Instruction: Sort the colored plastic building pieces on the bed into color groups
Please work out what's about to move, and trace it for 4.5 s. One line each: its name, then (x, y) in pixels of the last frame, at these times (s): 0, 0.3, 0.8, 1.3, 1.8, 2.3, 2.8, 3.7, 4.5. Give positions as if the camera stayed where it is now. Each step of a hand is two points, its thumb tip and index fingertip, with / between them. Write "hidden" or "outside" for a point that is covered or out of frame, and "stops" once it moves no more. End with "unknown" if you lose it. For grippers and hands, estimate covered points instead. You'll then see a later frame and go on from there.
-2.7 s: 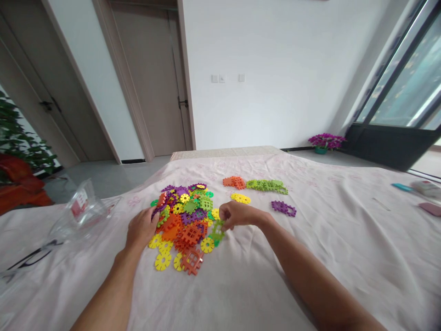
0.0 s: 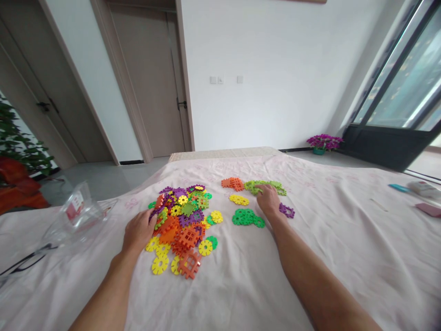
yellow flower disc: (217, 217) (217, 217) (217, 217) (218, 218) (218, 223) (218, 223) (222, 222) (237, 204) hidden
right hand: (260, 193)/(255, 187) (250, 196)/(248, 193) (245, 193)/(242, 190) (218, 219)/(217, 215) (238, 196)/(237, 193) (225, 207)/(224, 206) (221, 223)/(221, 217) unknown

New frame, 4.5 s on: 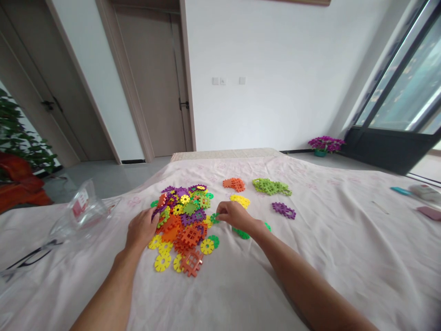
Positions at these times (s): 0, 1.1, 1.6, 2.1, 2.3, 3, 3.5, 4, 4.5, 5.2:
orange square piece: (191, 235) (191, 235) (193, 227) (231, 196) (237, 185) hidden hidden hidden hidden hidden
orange square piece: hidden hidden hidden (194, 227) (194, 227) (194, 227) (198, 222) (237, 186) hidden hidden
orange square piece: hidden hidden hidden (183, 242) (183, 242) (183, 242) (183, 242) (183, 242) (183, 242) (189, 225)
right hand: (219, 219)/(219, 216) (206, 236)/(197, 227) (209, 217)/(203, 218) (236, 192)/(236, 196) (243, 188)/(244, 186) (202, 228)/(197, 213) (203, 220)/(204, 217) (240, 190)/(241, 187) (215, 210)/(212, 207) (194, 227)/(192, 227)

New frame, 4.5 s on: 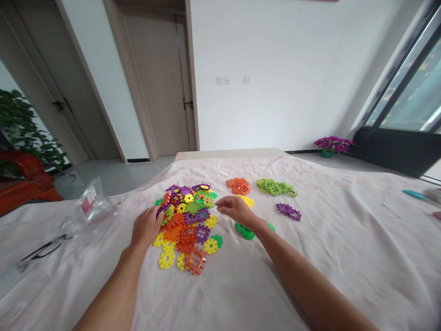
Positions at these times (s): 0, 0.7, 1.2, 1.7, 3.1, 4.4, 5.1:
orange square piece: (187, 240) (193, 224) (240, 186) hidden hidden hidden hidden
left hand: (161, 211)/(161, 207) (161, 212)/(161, 207) (161, 211)/(161, 207) (161, 212)/(160, 207) (161, 212)/(160, 207) (164, 215)/(165, 206) (168, 217)/(169, 207)
right hand: (219, 209)/(216, 206) (198, 226)/(195, 226) (241, 193)/(239, 190) (241, 203)/(239, 200) (270, 214)/(269, 215) (274, 208)/(274, 215) (276, 207)/(273, 213)

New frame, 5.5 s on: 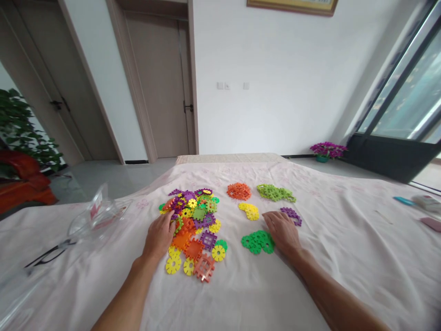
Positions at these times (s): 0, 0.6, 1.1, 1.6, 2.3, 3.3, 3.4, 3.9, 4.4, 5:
yellow flower disc: (215, 225) (217, 224) (226, 217) (252, 215) hidden hidden hidden hidden hidden hidden
yellow flower disc: hidden (214, 229) (214, 229) (214, 229) (213, 228) (248, 213) (248, 213) hidden hidden hidden
purple square piece: (208, 220) (208, 220) (208, 220) (208, 220) (208, 220) (208, 220) (208, 220) (208, 220) (211, 221) (217, 231)
right hand: (266, 217)/(262, 217) (219, 227)/(218, 221) (229, 215)/(231, 215) (253, 207)/(252, 209) (216, 229)/(217, 224) (249, 208)/(248, 209) (251, 209)/(249, 209) (220, 222)/(215, 219) (217, 224)/(216, 225) (224, 220)/(219, 220)

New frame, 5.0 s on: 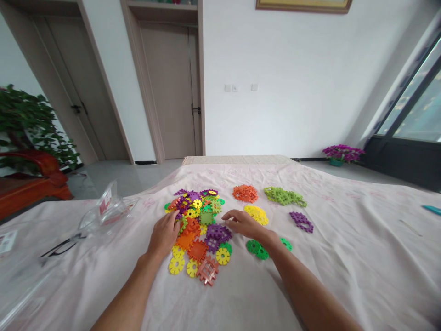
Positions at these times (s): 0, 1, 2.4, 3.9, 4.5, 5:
purple square piece: (222, 233) (268, 208) hidden hidden hidden hidden
purple square piece: (214, 232) (214, 232) (225, 219) hidden hidden hidden
purple square piece: (212, 244) (212, 244) (212, 244) (212, 244) (211, 230) (250, 223)
right hand: (230, 222)/(225, 221) (272, 205)/(267, 203) (231, 216)/(226, 218) (224, 241)/(207, 242) (220, 226)/(214, 228) unknown

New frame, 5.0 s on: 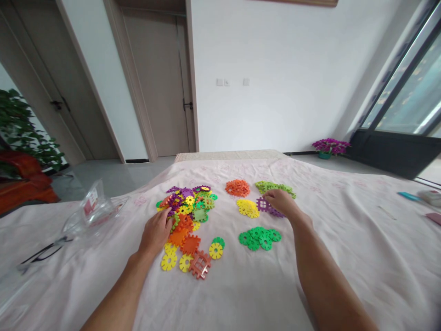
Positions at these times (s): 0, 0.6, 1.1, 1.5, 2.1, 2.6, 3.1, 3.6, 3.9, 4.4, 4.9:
purple square piece: (242, 216) (280, 207) hidden hidden hidden hidden hidden hidden hidden hidden hidden
green flower disc: (219, 243) (219, 243) (219, 243) (219, 243) (214, 241) (235, 228) hidden hidden hidden hidden hidden
yellow flower disc: (216, 250) (216, 250) (216, 250) (216, 250) (216, 250) (216, 250) (216, 250) (217, 231) (245, 210) hidden hidden
purple square piece: hidden (170, 214) (161, 210) (159, 212) (157, 212) (158, 212) (159, 213) (169, 206) hidden hidden hidden
solid orange square piece: (190, 245) (190, 245) (190, 245) (190, 245) (190, 245) (190, 245) (190, 245) (190, 245) (190, 245) (194, 235) (178, 216)
left hand: (171, 218)/(172, 209) (170, 217)/(171, 208) (162, 213)/(163, 215) (161, 213)/(162, 211) (161, 213)/(161, 212) (161, 214)/(162, 212) (163, 215)/(164, 211) (167, 215)/(166, 207) (184, 246)/(175, 209) (200, 236)/(191, 210) (182, 213)/(181, 208)

